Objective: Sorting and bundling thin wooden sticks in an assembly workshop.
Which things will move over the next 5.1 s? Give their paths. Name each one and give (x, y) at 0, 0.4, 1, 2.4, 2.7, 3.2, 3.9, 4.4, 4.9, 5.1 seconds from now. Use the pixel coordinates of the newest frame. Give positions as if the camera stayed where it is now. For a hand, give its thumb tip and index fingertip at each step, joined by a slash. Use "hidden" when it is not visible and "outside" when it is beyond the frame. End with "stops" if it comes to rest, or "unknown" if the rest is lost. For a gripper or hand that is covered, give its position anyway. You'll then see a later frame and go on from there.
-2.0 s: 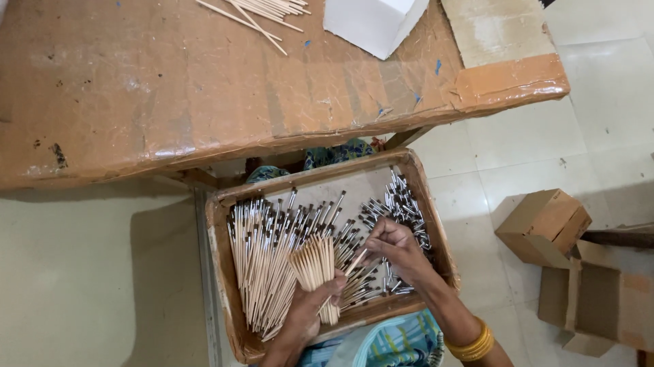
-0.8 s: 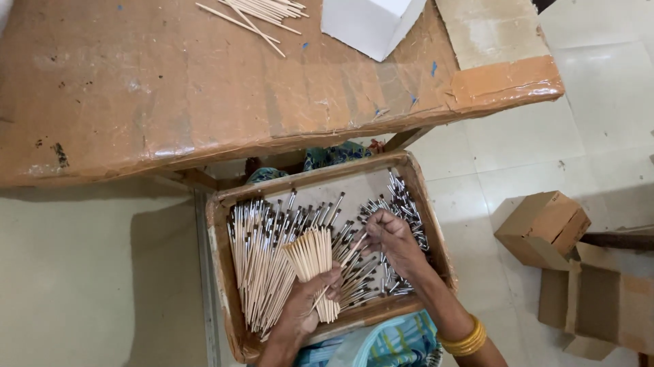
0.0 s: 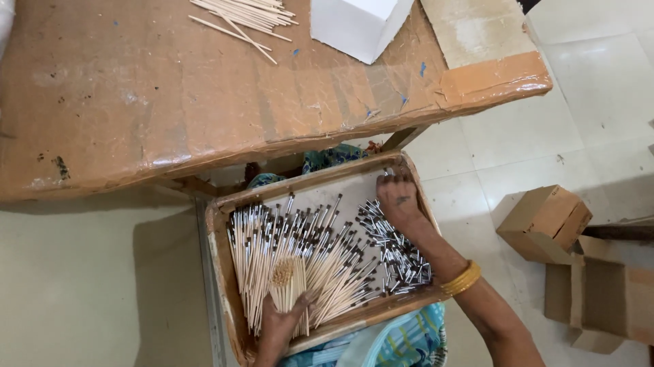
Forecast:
bundle of thin wooden sticks: (287, 283) (305, 270) (328, 287) (316, 294) (286, 290) (306, 271) (298, 291) (302, 277) stops
thin wooden stick: hidden (328, 275) (346, 264) hidden hidden hidden hidden hidden hidden hidden
left hand: (306, 297)/(280, 293) (326, 277)/(329, 271) (332, 294)/(328, 284) (321, 301)/(313, 284) (308, 301)/(285, 295) (329, 279)/(334, 273) (314, 305)/(300, 289) (325, 282)/(325, 283) (329, 287)/(330, 291) (333, 278)/(319, 269)
right hand: (387, 190)/(386, 182) (367, 220)/(364, 220) (353, 244)/(352, 251) (358, 217)/(364, 212) (385, 185)/(386, 175) (364, 225)/(361, 227) (363, 198)/(373, 192) (356, 231)/(354, 232) (363, 240)/(364, 243) (362, 239)/(364, 243)

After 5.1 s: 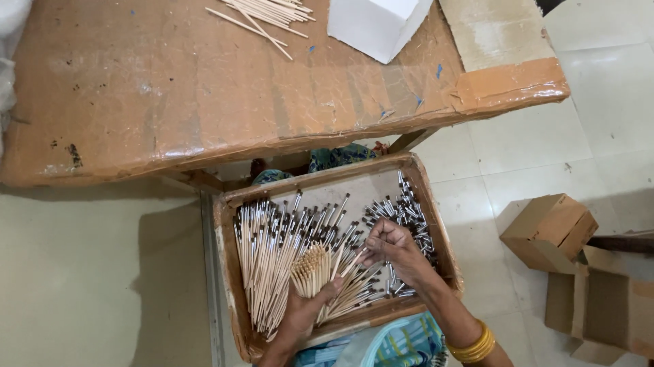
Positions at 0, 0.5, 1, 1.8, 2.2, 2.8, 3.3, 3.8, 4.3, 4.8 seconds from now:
bundle of thin wooden sticks: (311, 272) (312, 273) (321, 292) (305, 269) (319, 267) (318, 287) (297, 276) (308, 272) (292, 289) (306, 272)
thin wooden stick: hidden hidden hidden (328, 273) (343, 274) hidden hidden hidden hidden hidden
left hand: (341, 276)/(326, 267) (338, 283)/(335, 279) (324, 304)/(315, 284) (326, 280)/(306, 270) (342, 277)/(343, 270) (326, 298)/(310, 273) (318, 287)/(302, 280) (332, 280)/(331, 277) (309, 303)/(303, 291) (329, 279)/(331, 275)
right hand: (371, 238)/(372, 242) (371, 241)/(372, 245) (398, 194)/(397, 190) (389, 198)/(390, 191) (379, 224)/(375, 225) (351, 216)/(359, 220) (356, 211)/(358, 209) (357, 238)/(359, 241) (386, 189)/(382, 177) (367, 223)/(365, 225)

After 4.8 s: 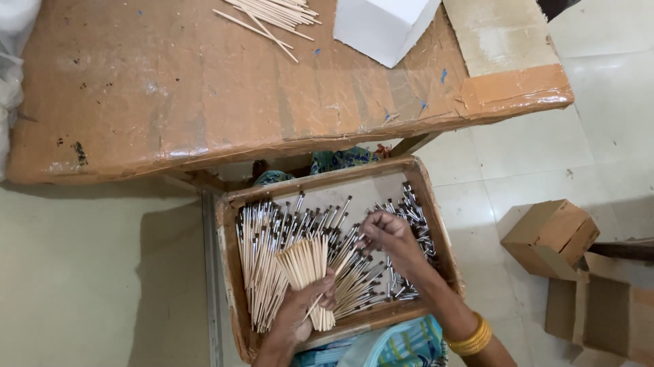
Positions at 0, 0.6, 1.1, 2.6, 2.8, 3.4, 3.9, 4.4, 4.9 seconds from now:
bundle of thin wooden sticks: (308, 272) (327, 296) (294, 279) (301, 282) (302, 281) (317, 277) (301, 290) (303, 278) (317, 275)
thin wooden stick: hidden hidden hidden hidden hidden hidden hidden (324, 272) (340, 287)
left hand: (331, 280)/(332, 276) (326, 302)/(321, 287) (310, 288)/(272, 288) (319, 293)/(280, 289) (323, 291)/(284, 285) (336, 287)/(340, 280) (316, 301)/(304, 288) (326, 285)/(314, 289) (340, 286)/(344, 281)
right hand: (370, 225)/(367, 227) (364, 232)/(358, 243) (379, 199)/(382, 194) (389, 220)/(385, 209) (390, 213)/(387, 206) (369, 239)/(367, 242) (377, 217)/(374, 206) (375, 213)/(375, 213) (372, 244)/(372, 247)

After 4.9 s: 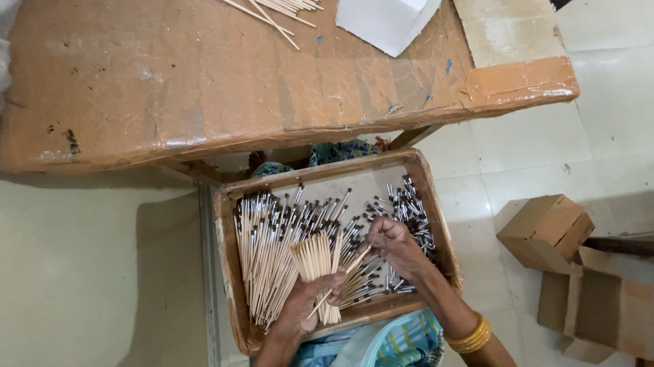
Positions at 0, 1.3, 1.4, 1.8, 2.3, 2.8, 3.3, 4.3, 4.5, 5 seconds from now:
bundle of thin wooden sticks: (317, 267) (315, 266) (315, 266) (320, 283) (303, 271) (312, 268) (298, 279) (312, 269) stops
thin wooden stick: hidden hidden hidden hidden (328, 275) (344, 267) hidden hidden hidden hidden
left hand: (340, 278)/(344, 273) (338, 276)/(339, 274) (340, 275)/(337, 269) (326, 289)/(321, 275) (327, 280)/(315, 276) (338, 277)/(336, 272) (316, 292)/(311, 283) (336, 279)/(338, 273) stops
right hand: (373, 236)/(373, 239) (371, 230)/(372, 235) (368, 235)/(370, 238) (380, 217)/(377, 214) (370, 220)/(366, 223) (365, 237)/(365, 239) (389, 191)/(389, 184) (367, 233)/(365, 237) (369, 233)/(368, 237) (366, 237)/(366, 242)

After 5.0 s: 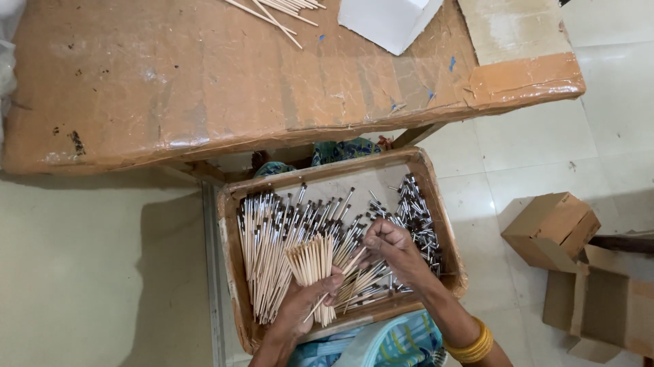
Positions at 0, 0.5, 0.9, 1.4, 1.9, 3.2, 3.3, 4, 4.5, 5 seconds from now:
bundle of thin wooden sticks: (314, 269) (301, 282) (303, 276) (320, 270) (334, 293) (325, 269) (325, 268) (328, 279) (300, 272) (324, 267)
thin wooden stick: hidden hidden hidden hidden hidden (346, 280) (347, 279) (353, 263) hidden hidden
left hand: (340, 278)/(339, 273) (318, 291)/(311, 281) (324, 285)/(309, 275) (341, 283)/(343, 279) (332, 299)/(329, 282) (343, 280)/(347, 282) (344, 281)/(350, 281) (345, 287)/(341, 272) (323, 279)/(289, 270) (345, 273)/(347, 271)
right hand: (369, 237)/(369, 242) (378, 204)/(378, 199) (369, 209)/(368, 210) (376, 235)/(376, 240) (366, 241)/(363, 248) (381, 230)/(380, 235) (381, 229)/(378, 235) (368, 240)/(367, 244) (394, 191)/(392, 183) (381, 227)/(379, 231)

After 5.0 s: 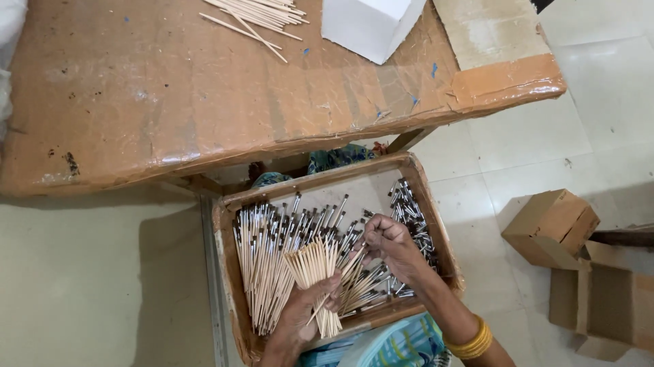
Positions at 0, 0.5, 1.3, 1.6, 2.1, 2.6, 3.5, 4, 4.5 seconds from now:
bundle of thin wooden sticks: (316, 274) (313, 274) (347, 285) (336, 286) (301, 286) (304, 279) (321, 282) (286, 290) (306, 277)
thin wooden stick: (338, 282) (347, 267) hidden hidden hidden hidden hidden hidden hidden
left hand: (336, 280)/(339, 277) (337, 286)/(330, 278) (338, 303)/(340, 272) (343, 298)/(332, 273) (319, 291)/(317, 281) (320, 285)/(291, 269) (341, 295)/(337, 281) (306, 298)/(293, 292) (325, 282)/(328, 279)
right hand: (370, 233)/(368, 236) (359, 243)/(360, 247) (381, 272)/(378, 266) (396, 249)/(397, 241) (391, 230)/(385, 219) (373, 224)/(373, 219) (355, 252)/(356, 258) (369, 212)/(366, 204) (362, 228)/(359, 230)

